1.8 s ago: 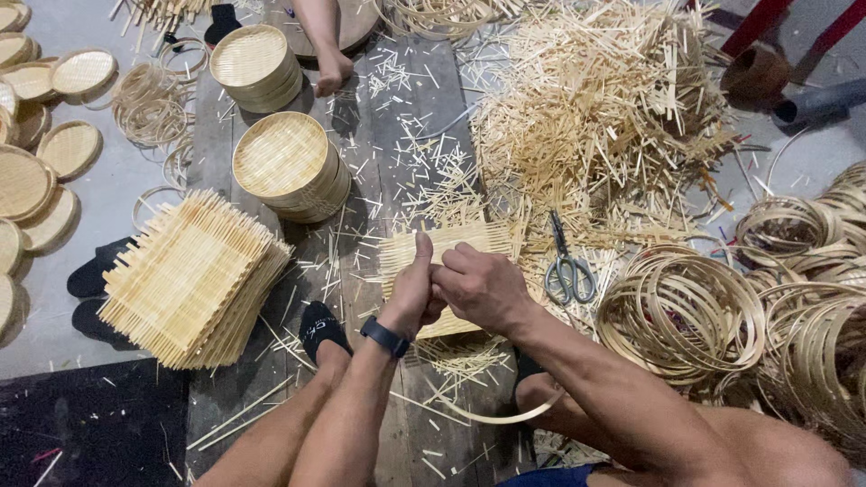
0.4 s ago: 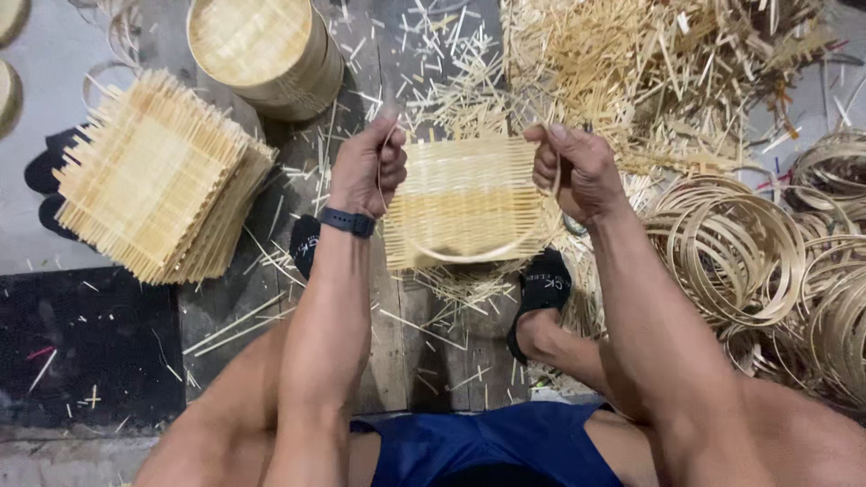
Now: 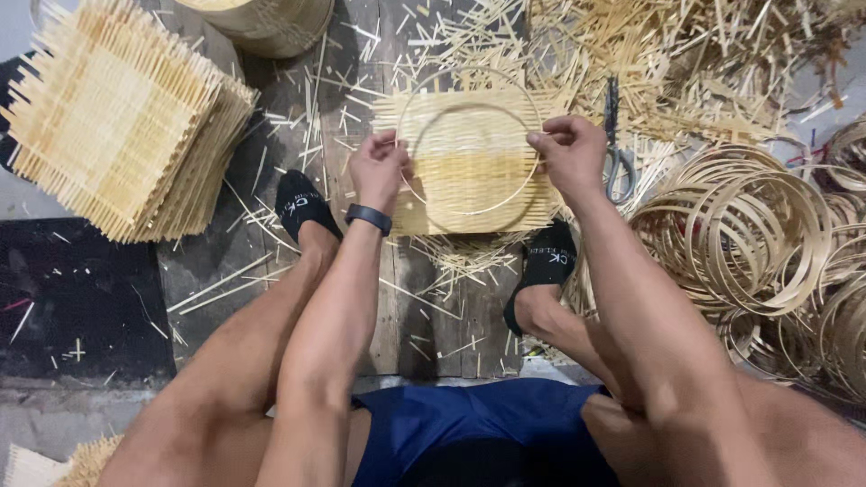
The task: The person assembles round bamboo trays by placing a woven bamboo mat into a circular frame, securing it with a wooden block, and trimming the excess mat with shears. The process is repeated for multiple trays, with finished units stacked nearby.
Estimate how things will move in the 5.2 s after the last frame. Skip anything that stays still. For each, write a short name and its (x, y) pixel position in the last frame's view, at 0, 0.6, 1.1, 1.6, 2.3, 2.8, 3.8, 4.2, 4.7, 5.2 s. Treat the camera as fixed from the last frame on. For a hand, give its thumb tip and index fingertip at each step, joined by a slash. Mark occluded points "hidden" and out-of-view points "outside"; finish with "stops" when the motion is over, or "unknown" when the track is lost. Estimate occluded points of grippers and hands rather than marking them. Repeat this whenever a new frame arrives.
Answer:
thin bamboo hoop: (468, 141) (463, 170) (460, 163) (460, 170) (458, 180) (470, 192) stops
woven bamboo mat: (467, 160) (467, 160) (467, 160) (467, 160) (467, 160) (467, 160) (487, 194) (494, 185) (489, 177) (490, 177)
left hand: (407, 135)/(399, 120) (400, 174)/(393, 164) (406, 159)/(397, 148) (411, 159)/(401, 149) (407, 163)/(397, 148) (461, 118)/(455, 113) (459, 121)/(460, 111) (455, 120)/(454, 123) (445, 114)/(439, 124) (443, 113)/(436, 131)
right hand: (533, 136)/(541, 128) (524, 165)/(528, 157) (513, 148)/(521, 141) (509, 150)/(514, 147) (476, 176)/(494, 192) (456, 220)/(460, 238) (452, 229)/(458, 250) (469, 121)/(472, 114) (496, 118)/(495, 112) (430, 231)/(435, 186)

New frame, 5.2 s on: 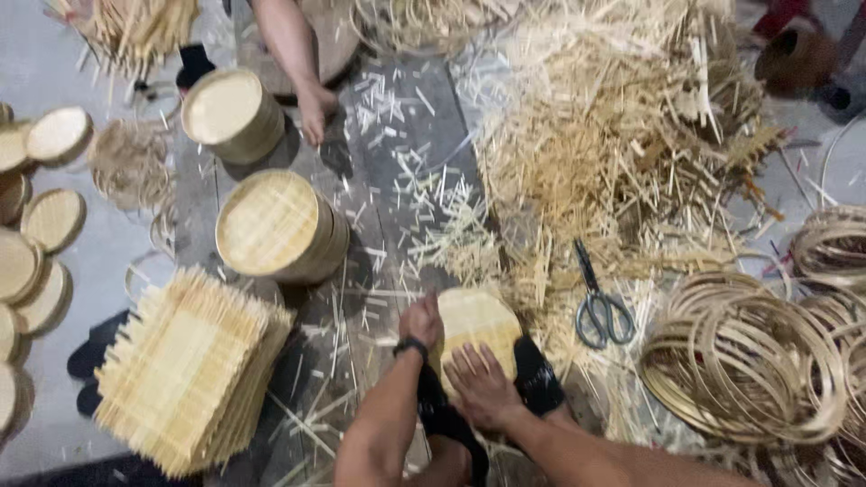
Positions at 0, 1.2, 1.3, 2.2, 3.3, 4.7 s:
thin bamboo hoop: (475, 345) (468, 362) (467, 362) (466, 365) (467, 341) (484, 330)
woven bamboo mat: (475, 345) (492, 384) (490, 370) (486, 363) (487, 333) (495, 316)
round wooden block with handle: hidden (469, 359) (468, 359) (469, 363) (468, 339) (485, 328)
metal shears: (597, 298) (597, 298) (599, 297) (594, 339) (574, 344) (552, 331)
left hand: (435, 287)/(434, 301) (502, 372)/(460, 320) (497, 369)/(459, 324) (489, 375)/(459, 334) (485, 366)/(471, 310) (515, 327)/(483, 311)
right hand: (443, 398)/(439, 354) (639, 339)/(638, 346) (582, 317)/(596, 311) (567, 348)/(584, 360) (567, 368)/(591, 370) (559, 353)/(569, 350)

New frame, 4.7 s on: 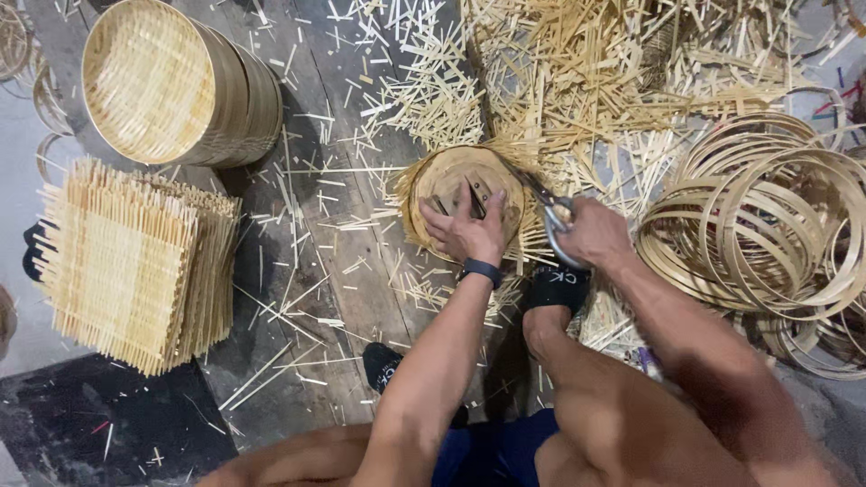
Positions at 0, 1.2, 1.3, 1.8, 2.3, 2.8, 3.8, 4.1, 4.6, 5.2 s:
thin bamboo hoop: (465, 202) (466, 209) (463, 210) (464, 216) (464, 213) (463, 221) stops
woven bamboo mat: (465, 203) (466, 214) (463, 215) (464, 218) (464, 216) (463, 223) stops
round wooden block with handle: (467, 199) (470, 209) (467, 210) (468, 217) (468, 217) (464, 222) stops
metal shears: (545, 200) (527, 176) (536, 178) (547, 182) (539, 175) (527, 176) (527, 182) (524, 180) (524, 183) (536, 188)
left hand: (502, 196)/(465, 178) (492, 240)/(484, 203) (485, 247)/(482, 210) (505, 246)/(465, 182) (493, 252)/(478, 187) (484, 254)/(500, 199) (489, 261)/(495, 211) (475, 269)/(496, 223) (498, 239)/(448, 188) (479, 264)/(476, 200)
right hand: (552, 222)/(564, 217) (558, 185)/(576, 188) (550, 198)/(586, 202) (565, 193)/(577, 176) (552, 203)/(584, 175) (545, 195)/(578, 180) (563, 189)/(570, 175) (534, 198)/(567, 174) (539, 200)/(562, 172) (564, 200)/(576, 190)

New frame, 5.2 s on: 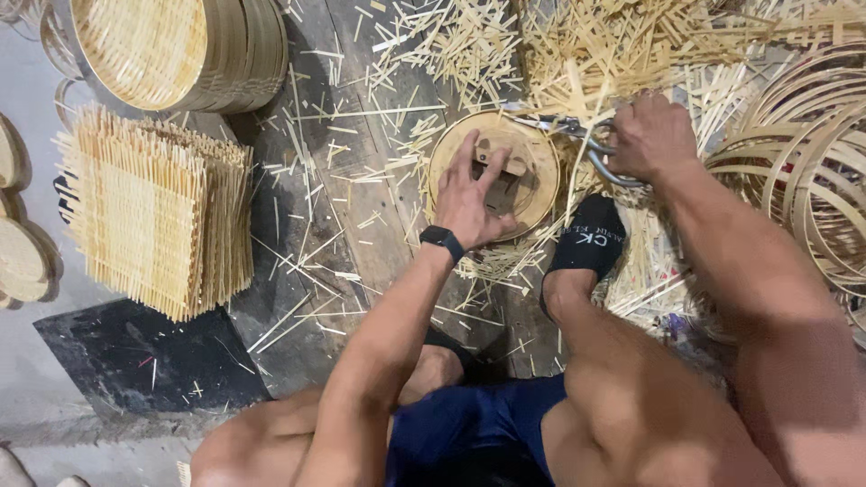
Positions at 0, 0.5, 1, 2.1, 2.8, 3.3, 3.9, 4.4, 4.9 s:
thin bamboo hoop: (492, 176) (495, 180) (498, 183) (493, 188) (494, 178) (485, 157) (494, 142) (402, 148) (414, 158)
woven bamboo mat: (492, 177) (495, 180) (498, 183) (493, 188) (494, 178) (485, 157) (494, 142) (402, 148) (414, 158)
round wooden block with handle: (495, 176) (500, 180) (508, 176) (491, 190) (490, 185) (487, 162) (524, 177) (559, 179) (528, 218)
metal shears: (578, 131) (575, 132) (653, 92) (659, 82) stops
left hand: (508, 219)/(507, 145) (496, 234)/(520, 159) (505, 105)/(492, 103) (445, 167)/(438, 170) (463, 213)/(467, 212) (481, 200)/(471, 183) (477, 167)/(470, 132) (324, 139)/(357, 158) (324, 153)/(339, 149)
right hand: (611, 146)/(626, 134) (607, 150)/(627, 146) (614, 153)/(649, 117) (547, 186)/(550, 185) (536, 203)/(537, 208) (512, 196)/(507, 196) (512, 163)/(507, 138) (586, 155)/(552, 133) (596, 149)/(567, 146)

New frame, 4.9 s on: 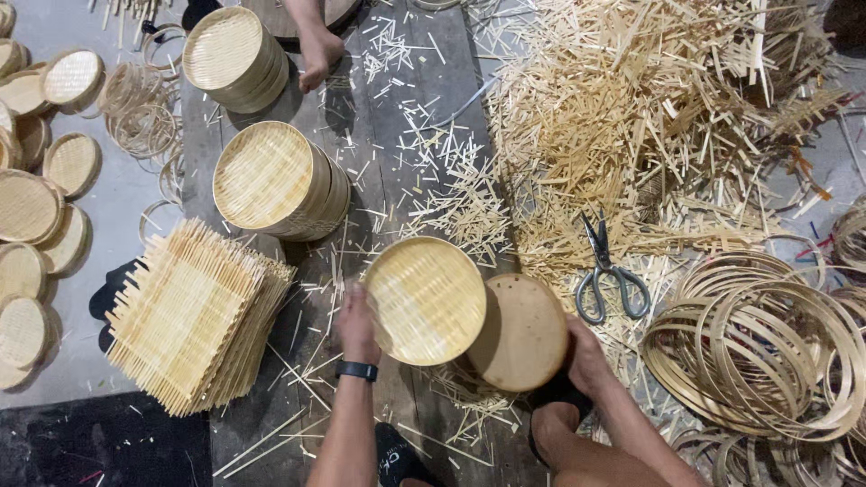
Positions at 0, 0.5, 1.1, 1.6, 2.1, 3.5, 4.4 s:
thin bamboo hoop: (424, 300) (466, 317) (467, 287) (311, 145) (257, 158) (260, 168) (260, 168)
woven bamboo mat: (424, 300) (466, 317) (467, 287) (311, 145) (257, 158) (260, 168) (260, 168)
round wooden block with handle: (516, 331) (472, 322) stops
left hand: (356, 286)/(366, 286) (431, 274)/(408, 262) (474, 360)/(485, 333) (327, 219)/(334, 205) (291, 203)/(293, 199) (288, 297)/(229, 257) (230, 338)/(212, 324)
right hand: (564, 308)/(543, 305) (542, 309)/(530, 309) (545, 325)/(547, 328) (545, 326)/(546, 327) (547, 330)/(548, 330) (541, 318)/(543, 320) (540, 317)/(545, 321)

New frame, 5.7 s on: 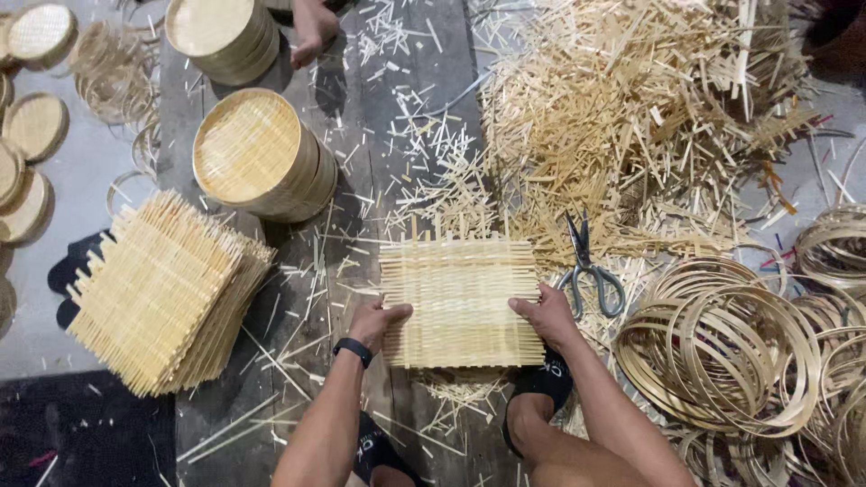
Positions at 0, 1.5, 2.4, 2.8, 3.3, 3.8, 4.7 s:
left hand: (414, 303)/(411, 298) (371, 357)/(317, 362) (407, 397)/(339, 357) (407, 395)/(339, 358) (383, 360)/(340, 355) (412, 285)/(406, 280) (412, 301)/(383, 285)
right hand: (504, 295)/(508, 283) (532, 356)/(544, 350) (529, 353)/(543, 349) (532, 350)/(547, 348) (545, 335)/(560, 338) (501, 273)/(505, 266) (504, 296)/(511, 278)

